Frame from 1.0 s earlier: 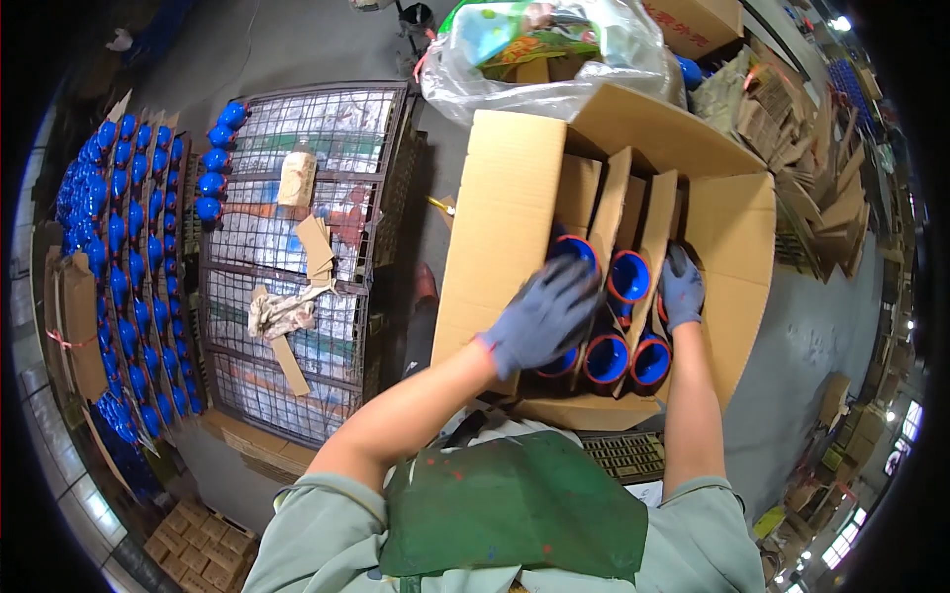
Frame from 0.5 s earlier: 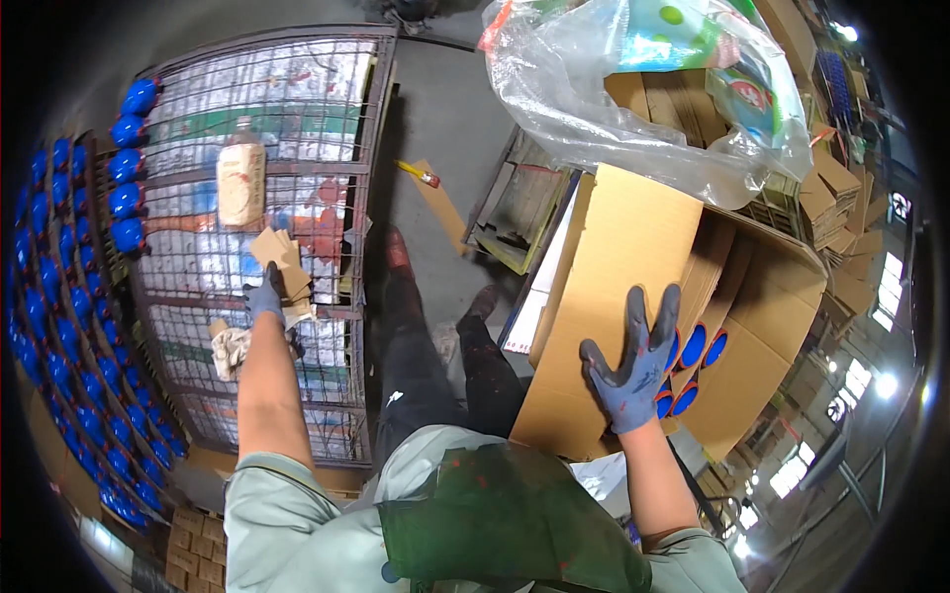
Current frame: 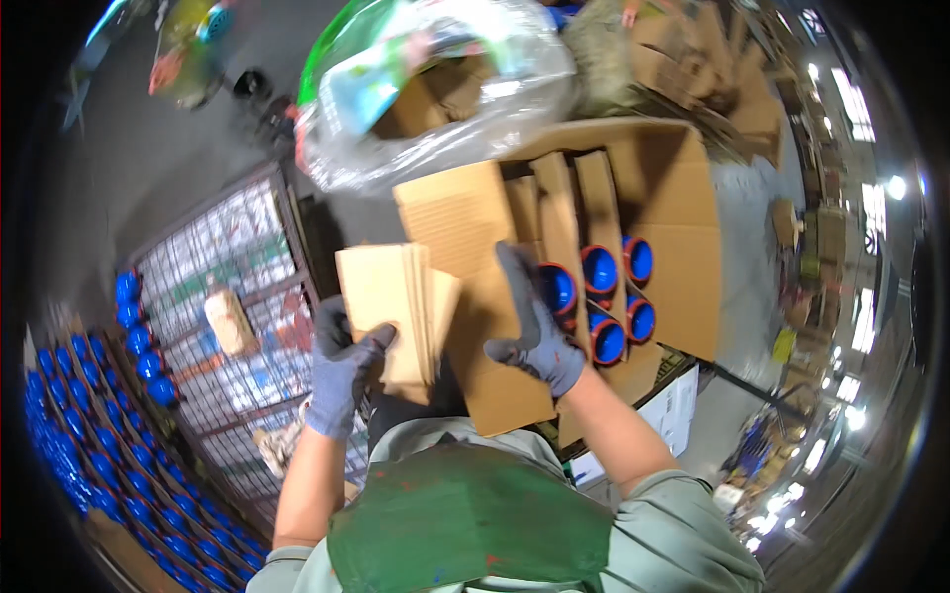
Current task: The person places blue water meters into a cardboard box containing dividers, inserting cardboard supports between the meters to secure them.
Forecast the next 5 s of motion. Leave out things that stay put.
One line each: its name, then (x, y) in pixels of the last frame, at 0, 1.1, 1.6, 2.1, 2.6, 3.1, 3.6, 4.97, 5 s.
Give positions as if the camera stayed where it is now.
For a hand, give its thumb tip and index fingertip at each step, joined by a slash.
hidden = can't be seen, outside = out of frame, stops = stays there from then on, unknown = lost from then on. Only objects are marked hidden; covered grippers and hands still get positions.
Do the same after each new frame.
stack of small cardboard pieces: (393, 311) (618, 362) (638, 365) (369, 334) (279, 389) stops
blue water meter: (162, 391) (162, 391) (162, 391) (162, 391) (162, 391) (174, 378) (191, 387) (555, 212) (555, 212)
blue water meter: (148, 365) (148, 365) (148, 365) (148, 365) (148, 365) (148, 365) (204, 357) (677, 195) (658, 186)
small cardboard support: hidden (567, 189) (608, 181) (568, 203) hidden hidden hidden hidden hidden
left hand: (393, 330)/(368, 302) (572, 227)/(580, 211) (614, 213)/(612, 198) (362, 345)/(345, 306) (232, 388)/(237, 384) (179, 374)/(187, 366) (214, 396)/(220, 385) (604, 270)/(615, 234) (595, 274)/(606, 238)
right hand: (485, 346)/(497, 257) (615, 342)/(603, 326) (636, 344)/(626, 321) (532, 262)/(547, 208) (495, 249)/(503, 185) (517, 249)/(542, 188) (507, 249)/(514, 189) (666, 215)/(682, 189) (637, 202)/(658, 175)

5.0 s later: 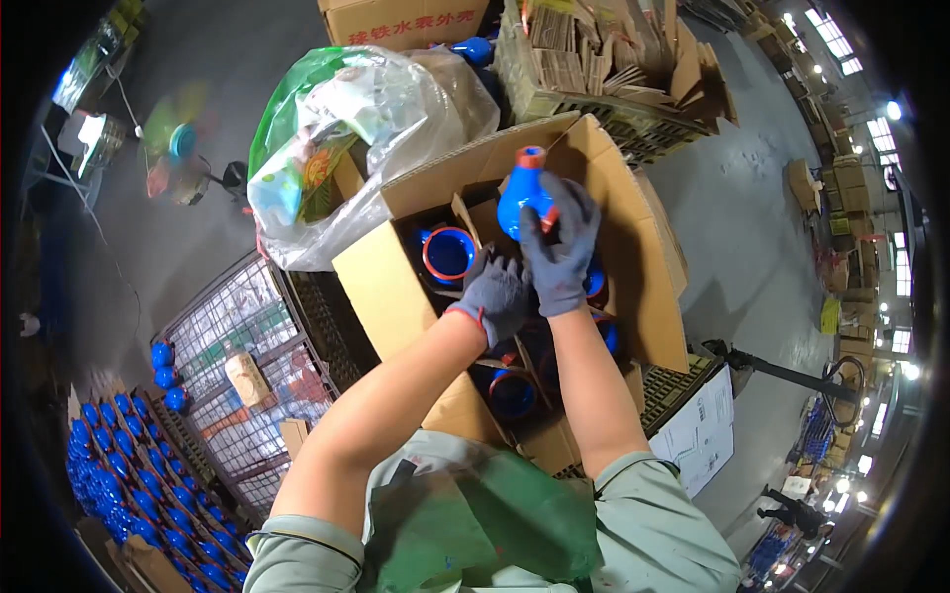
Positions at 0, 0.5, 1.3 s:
blue water meter: (175, 397) (175, 397) (201, 390)
left hand: (526, 301)/(531, 262) (233, 401)/(233, 396) (191, 414)/(194, 407)
right hand: (526, 221)/(543, 185) (425, 289)/(426, 241) (438, 287)/(450, 237)

